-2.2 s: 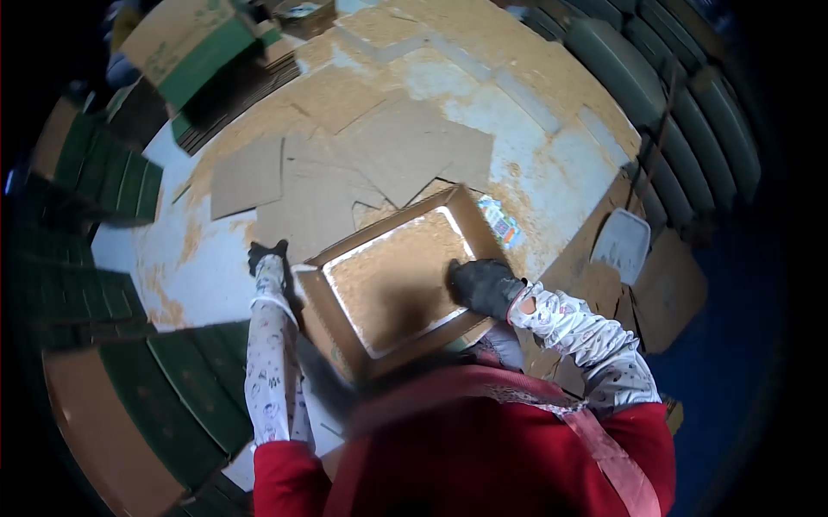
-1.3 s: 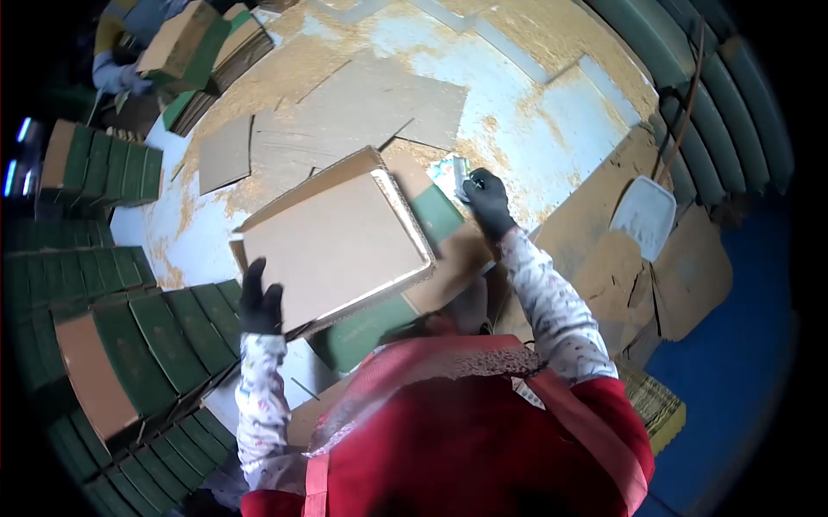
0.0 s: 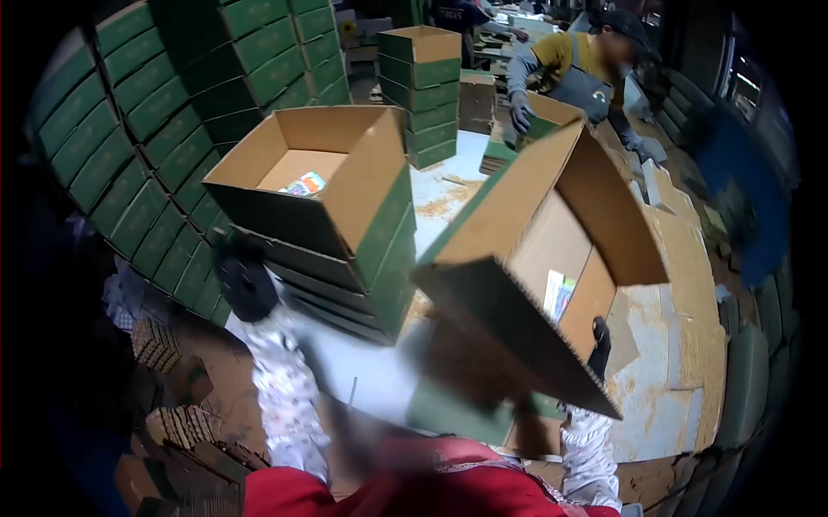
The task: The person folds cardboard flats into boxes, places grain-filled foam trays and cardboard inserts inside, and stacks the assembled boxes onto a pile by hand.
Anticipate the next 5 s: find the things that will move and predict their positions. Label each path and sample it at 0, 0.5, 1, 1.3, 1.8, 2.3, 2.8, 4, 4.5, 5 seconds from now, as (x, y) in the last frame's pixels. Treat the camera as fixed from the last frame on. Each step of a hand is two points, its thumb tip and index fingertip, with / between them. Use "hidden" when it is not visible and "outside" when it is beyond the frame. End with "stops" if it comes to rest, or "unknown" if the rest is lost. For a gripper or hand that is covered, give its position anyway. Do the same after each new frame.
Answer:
green and brown cardboard box: (537, 265) (295, 139) (328, 150) stops
green and brown cardboard box: (472, 394) (472, 394) (492, 389) (529, 400) (568, 399) (584, 397) (563, 396) (548, 382) (563, 378) (544, 409)
grain-filled foam tray: hidden hidden hidden hidden hidden hidden hidden (691, 354) (689, 337) (597, 364)
left hand: (236, 258)/(228, 233) (240, 204)/(250, 196) (399, 369)/(397, 360) (459, 393)/(458, 378) (568, 387)/(562, 367) (547, 476)/(566, 428) (547, 385)/(566, 348) (525, 358)/(533, 350) (540, 355)/(545, 345) (532, 319)/(544, 323)
right hand: (598, 320)/(575, 312) (378, 131)/(378, 112) (562, 381)/(578, 374) (598, 408)/(610, 403) (631, 420)/(605, 407) (646, 358)/(650, 328) (584, 356)/(591, 341) (687, 374)/(680, 384) (680, 389)/(694, 378) (632, 410)/(642, 369)

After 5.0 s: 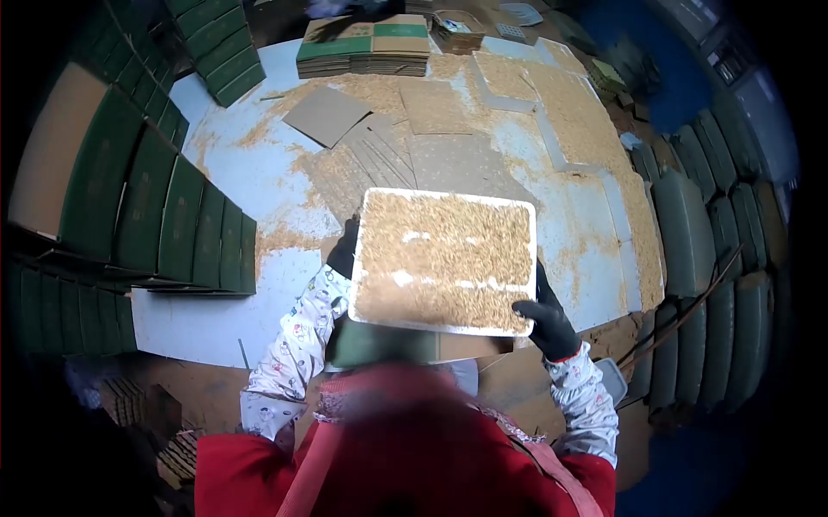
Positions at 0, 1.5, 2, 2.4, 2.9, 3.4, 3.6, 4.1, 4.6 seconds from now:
green and brown cardboard box: (420, 317) (475, 294) (435, 273) (435, 283) (349, 196) hidden hidden (46, 143) (46, 143)
green and brown cardboard box: (420, 346) (420, 346) (420, 346) (420, 346) (420, 346) (420, 346) (420, 346) (395, 306) (424, 312)
grain-filled foam tray: (444, 261) (485, 292) hidden hidden hidden hidden hidden hidden hidden
cardboard insert sheet: hidden (477, 229) (421, 273) (441, 279) (441, 279) hidden hidden hidden hidden
colorful printed card: hidden (524, 281) (464, 272) (450, 285) (450, 285) hidden hidden hidden hidden
left hand: (357, 221)/(381, 219) (416, 258)/(419, 256) (390, 324)/(395, 316) (400, 306)/(405, 264) (129, 329)/(127, 297) (39, 222)/(50, 198) (32, 233)/(44, 204) (256, 301)/(231, 289) (324, 283)/(290, 270)
right hand: (517, 313)/(522, 251) (526, 296)/(532, 289) (489, 295)/(488, 290) (477, 288)/(504, 259) (447, 233)/(416, 218) (85, 56)/(83, 37) (79, 65)/(81, 53) (470, 276)/(488, 265) (531, 297)/(504, 298)

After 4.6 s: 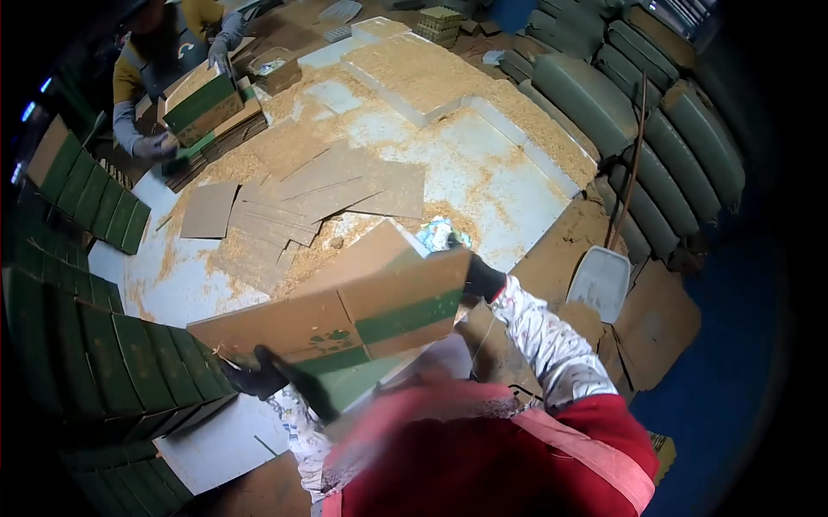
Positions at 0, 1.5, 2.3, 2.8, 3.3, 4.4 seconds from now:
green and brown cardboard box: (336, 323) (327, 334) (341, 296) (330, 303) (330, 306) (339, 294)
grain-filled foam tray: hidden hidden (585, 144) (570, 154) (555, 170) (338, 289)
left hand: (263, 347)/(234, 352) (327, 354)/(289, 317) (271, 314)/(275, 307) (275, 311)/(263, 314) (261, 319)/(267, 315) (266, 285)/(265, 269)
right hand: (437, 251)/(415, 267) (355, 271)/(357, 247) (545, 184)/(545, 175) (580, 185)/(584, 181) (559, 225)/(570, 215) (422, 298)/(409, 259)

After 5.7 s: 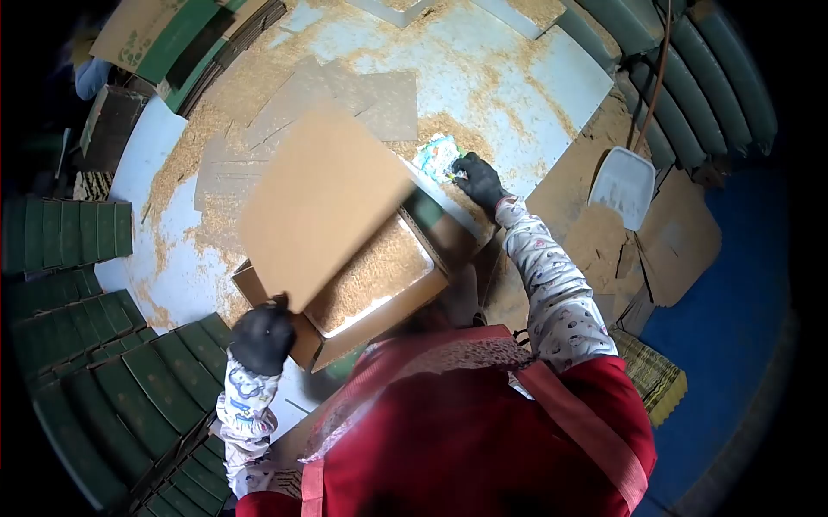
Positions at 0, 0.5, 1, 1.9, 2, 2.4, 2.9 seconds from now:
green and brown cardboard box: (356, 284) (356, 284) (356, 284) (303, 291) (254, 326) hidden hidden
cardboard insert sheet: (323, 200) (342, 265) (344, 254) (286, 295) (286, 295) hidden hidden
colorful printed card: (446, 160) (445, 163) (438, 155) (301, 281) (301, 281) hidden hidden
left hand: (277, 319)/(283, 310) (335, 338)/(337, 323) (343, 316)/(357, 262) (304, 324)/(297, 306) (258, 361)/(258, 332) unknown
right hand: (455, 180)/(457, 167) (448, 181)/(455, 165) (434, 175)/(437, 167) (365, 235)/(370, 216) (339, 256)/(330, 242) unknown

